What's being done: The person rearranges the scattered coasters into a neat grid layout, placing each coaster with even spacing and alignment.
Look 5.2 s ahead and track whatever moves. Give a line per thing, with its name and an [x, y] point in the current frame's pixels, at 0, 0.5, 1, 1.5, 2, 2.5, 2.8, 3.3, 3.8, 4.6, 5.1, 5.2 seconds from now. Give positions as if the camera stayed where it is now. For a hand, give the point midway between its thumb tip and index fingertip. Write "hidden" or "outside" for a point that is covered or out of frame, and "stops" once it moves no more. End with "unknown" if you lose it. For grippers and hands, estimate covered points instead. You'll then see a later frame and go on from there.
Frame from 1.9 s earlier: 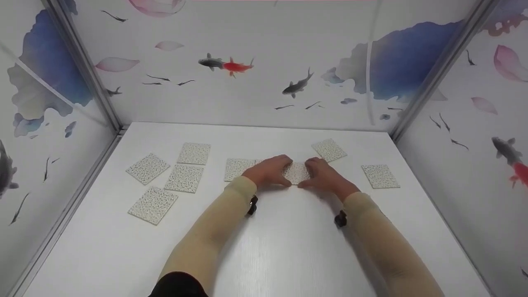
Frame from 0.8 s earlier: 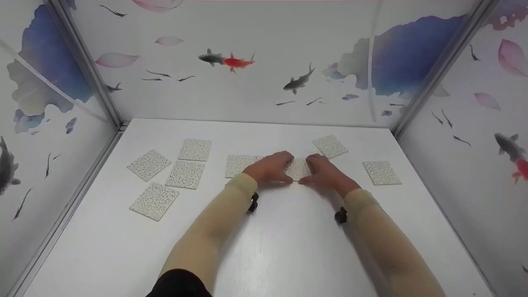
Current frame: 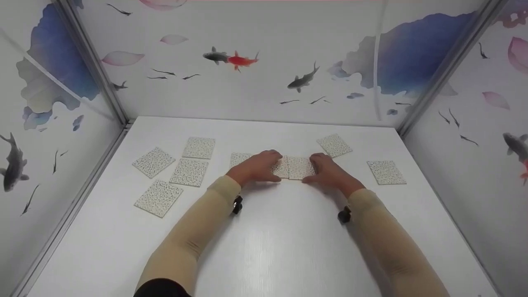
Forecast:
speckled cream square coaster: [386, 172] [386, 172] [386, 172] [386, 172] [386, 172] [386, 172] [386, 172] [386, 172] [385, 172] [383, 170] [360, 168] [355, 168]
left hand: [285, 169] [259, 172] [249, 180] [249, 186] stops
right hand: [310, 169] [310, 169] [310, 169] [310, 169] [311, 168] [355, 162] [377, 167] [387, 177] [387, 178] [387, 176] [365, 173] [361, 173]

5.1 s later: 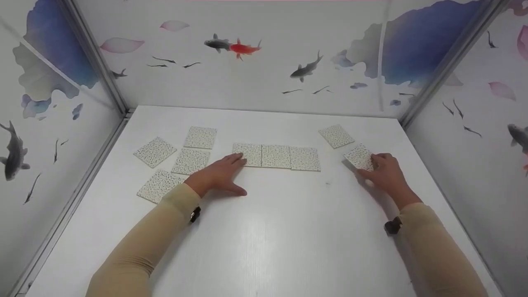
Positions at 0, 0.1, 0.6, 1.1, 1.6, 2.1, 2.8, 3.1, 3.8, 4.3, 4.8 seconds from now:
speckled cream square coaster: [362, 158] [357, 158] [335, 168] [320, 175] [309, 181] stops
right hand: [367, 164] [363, 164] [343, 172] [329, 178] [317, 184] stops

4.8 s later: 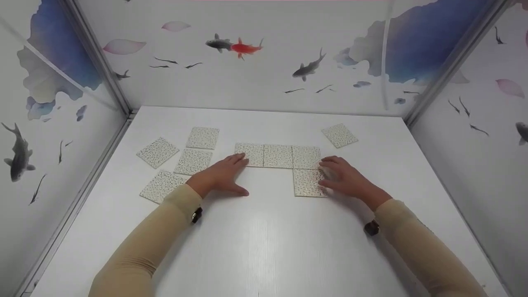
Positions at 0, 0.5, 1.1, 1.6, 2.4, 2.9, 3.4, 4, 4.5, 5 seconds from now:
speckled cream square coaster: [339, 135] [339, 135] [339, 135] [338, 135] [338, 136] [335, 135] [319, 141] [299, 153] [284, 164] [277, 173]
right hand: [322, 174] [345, 146] [346, 137] [341, 139] [343, 141] [339, 141] [326, 147] [307, 159] [293, 171] [286, 179]

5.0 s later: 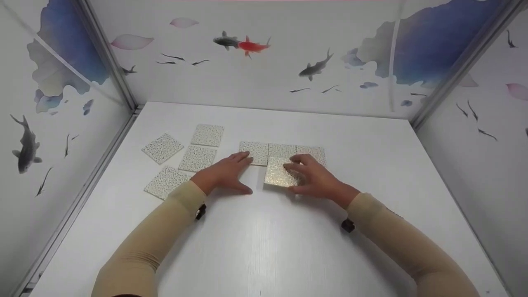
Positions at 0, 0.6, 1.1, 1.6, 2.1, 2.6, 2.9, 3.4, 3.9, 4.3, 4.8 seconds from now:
right hand: [290, 178] [291, 181] [290, 184] [289, 184] [289, 186] [290, 187] [290, 187] [290, 186] [302, 176] [310, 175] [311, 176]

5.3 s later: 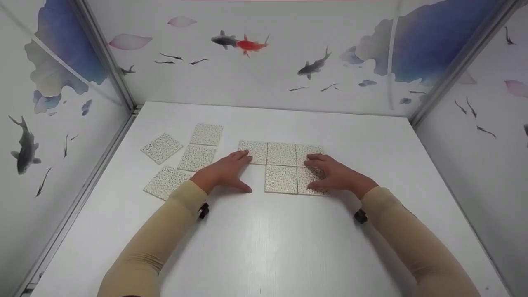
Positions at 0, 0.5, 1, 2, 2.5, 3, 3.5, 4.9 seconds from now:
speckled cream square coaster: [197, 158] [197, 158] [197, 158] [197, 158] [198, 159] [201, 159] [216, 161] [247, 172]
left hand: [256, 174] [252, 167] [210, 153] [204, 169] [204, 170] [205, 168] [218, 166] [247, 174]

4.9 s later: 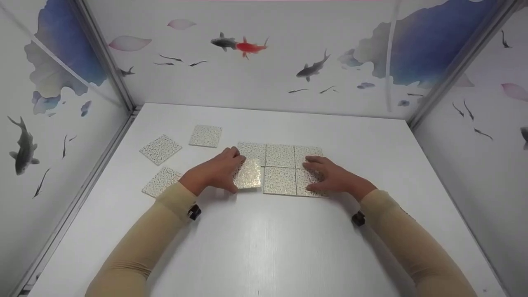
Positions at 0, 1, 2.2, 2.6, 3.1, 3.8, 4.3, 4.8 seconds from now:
left hand: [246, 176] [249, 178] [250, 179] [250, 179] [251, 179] [206, 163] [176, 175] [167, 193]

